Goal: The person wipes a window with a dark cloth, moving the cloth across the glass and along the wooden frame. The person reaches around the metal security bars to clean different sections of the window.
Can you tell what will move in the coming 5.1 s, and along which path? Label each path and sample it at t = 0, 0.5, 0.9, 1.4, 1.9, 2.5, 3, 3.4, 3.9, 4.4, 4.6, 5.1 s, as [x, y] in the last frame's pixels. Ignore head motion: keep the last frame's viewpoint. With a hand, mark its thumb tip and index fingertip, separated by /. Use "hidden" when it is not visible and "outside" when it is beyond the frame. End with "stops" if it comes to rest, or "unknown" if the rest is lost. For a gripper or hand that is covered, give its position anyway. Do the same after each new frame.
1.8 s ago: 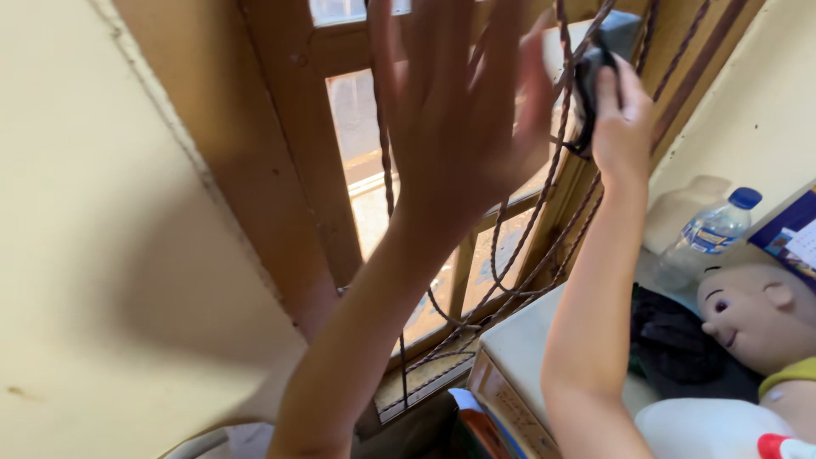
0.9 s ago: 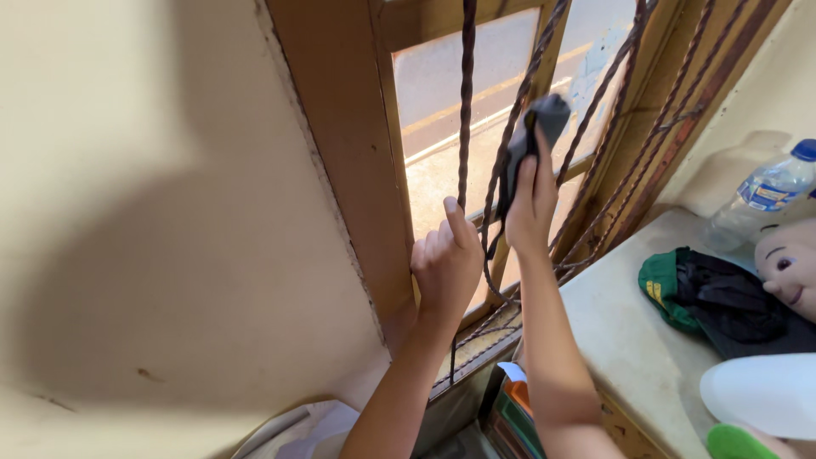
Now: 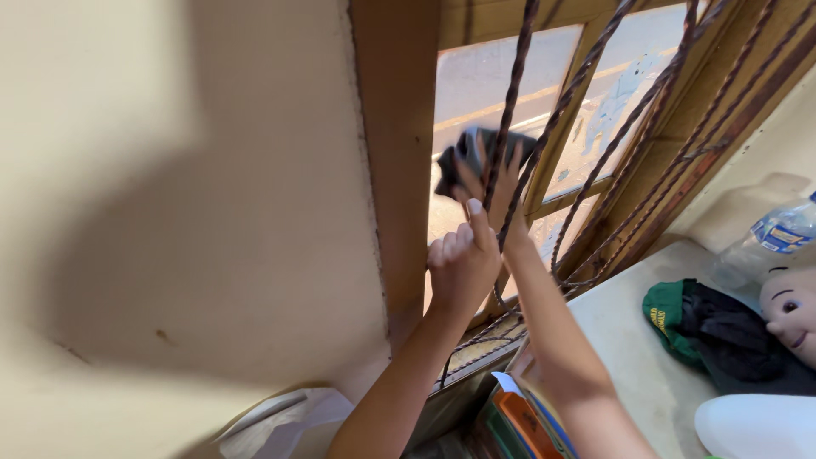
dark grey cloth: [479, 156] [474, 190] [479, 169] [558, 77] [506, 205] [534, 79] [455, 178] [462, 197] [451, 173] [516, 106] [507, 152] [507, 194]
right hand: [457, 187]/[459, 153] [444, 209]/[445, 183] [446, 194]/[455, 162] [517, 107]/[551, 67] [476, 218]/[494, 189] [503, 81]/[542, 50] [435, 203]/[436, 170] [490, 167]/[487, 166] [420, 197]/[426, 160] [483, 115]/[506, 81] [475, 159]/[506, 128] [469, 202]/[505, 170]

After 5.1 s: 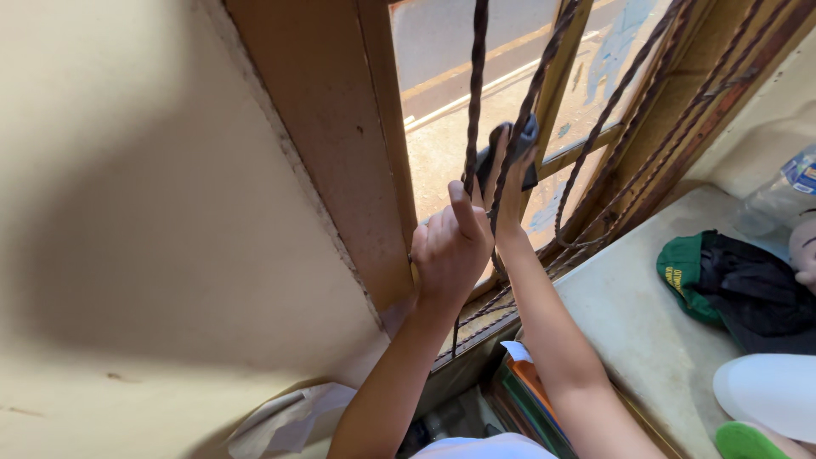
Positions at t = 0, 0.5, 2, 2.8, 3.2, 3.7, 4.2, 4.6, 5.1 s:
dark grey cloth: [510, 153] [514, 17] [469, 178] [523, 24] [453, 173] [429, 61] [475, 58] [549, 5] [458, 136]
right hand: [468, 166]/[507, 126] [482, 22]/outside [449, 189]/[452, 171] [473, 61]/[505, 17] [422, 198]/[425, 164] [399, 110]/[405, 42] [445, 55]/[481, 4] [518, 26]/outside [429, 172]/[431, 129]

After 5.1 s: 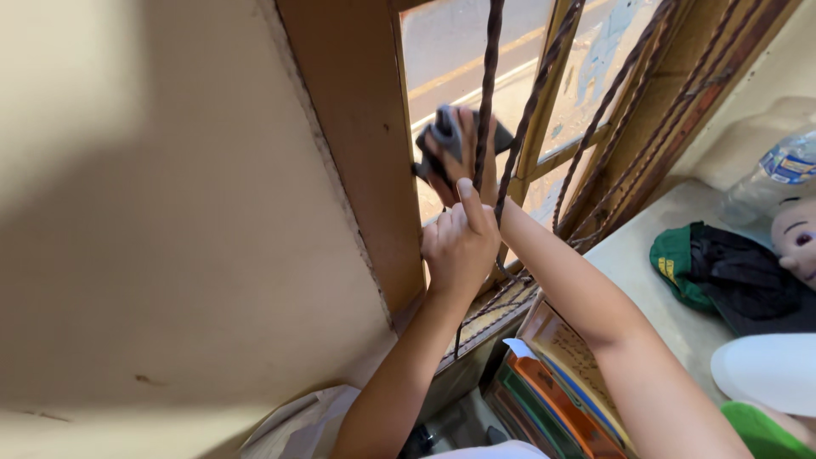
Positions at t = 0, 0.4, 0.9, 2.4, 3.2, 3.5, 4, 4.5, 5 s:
dark grey cloth: [454, 138] [453, 190] [468, 179] [538, 32] [517, 84] [522, 69] [564, 184] [691, 55] outside
left hand: [472, 201]/[460, 180] [470, 203]/[452, 183] [476, 200]/[464, 176] [476, 203]/[464, 184] [472, 207]/[460, 184] [467, 206]/[457, 185] [492, 199]/[454, 165] [674, 77]/[670, 11] [648, 54]/[661, 1]
right hand: [427, 174]/[428, 132] [441, 212]/[435, 188] [448, 202]/[440, 180] [501, 45]/outside [478, 103]/[519, 60] [483, 97]/[522, 56] [590, 182]/[571, 196] [676, 69]/[660, 82] [600, 39]/outside

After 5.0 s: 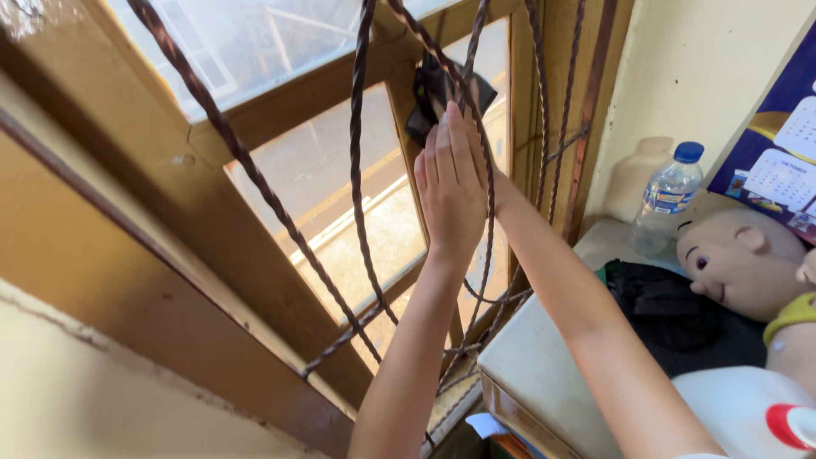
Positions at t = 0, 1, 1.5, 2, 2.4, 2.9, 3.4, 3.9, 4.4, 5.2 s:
dark grey cloth: [446, 92] [490, 145] [503, 77] [506, 161] [487, 131] [456, 84] [454, 86] [452, 89] [492, 66] [458, 83]
right hand: [439, 129]/[452, 83] [446, 189]/[450, 166] [454, 113]/[490, 76] [454, 201]/[451, 187] [447, 237]/[448, 215] [439, 132]/[451, 99] [435, 202]/[434, 176] [425, 141]/[432, 111] [470, 74]/[477, 44] [450, 94]/[452, 69]

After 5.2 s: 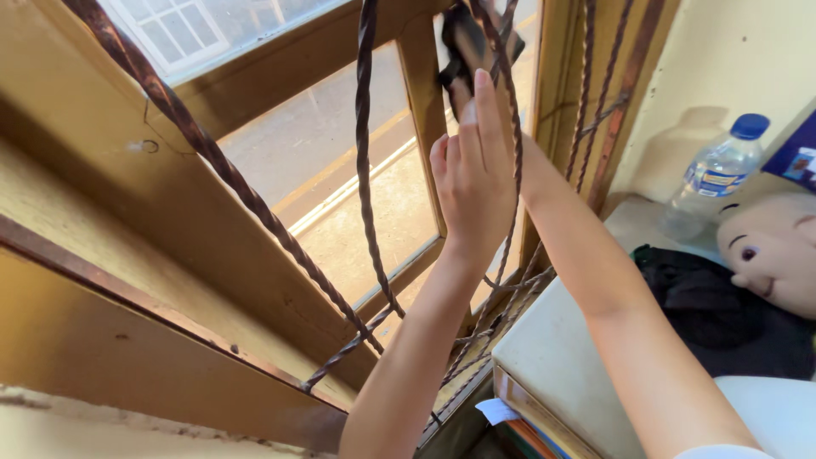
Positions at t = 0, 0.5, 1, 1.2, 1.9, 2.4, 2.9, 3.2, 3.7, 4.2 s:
dark grey cloth: [477, 48] [500, 64] [464, 114] [480, 52] [520, 141] [543, 209] [428, 373] [427, 293] [419, 329] [423, 299]
left hand: [490, 124]/[477, 82] [478, 130]/[473, 83] [493, 120]/[482, 79] [487, 122]/[483, 76] [484, 125]/[485, 74] [430, 351]/[425, 331] [404, 404]/[379, 379] [413, 371]/[381, 350] [403, 357]/[398, 361] [403, 355]/[398, 357]
right hand: [467, 63]/[471, 31] [456, 130]/[483, 88] [452, 156]/[457, 122] [465, 110]/[462, 66] [472, 187]/[484, 158] [554, 216]/[533, 201] [432, 389]/[423, 372] [409, 317]/[403, 309] [413, 320]/[405, 326] [412, 300]/[423, 291]

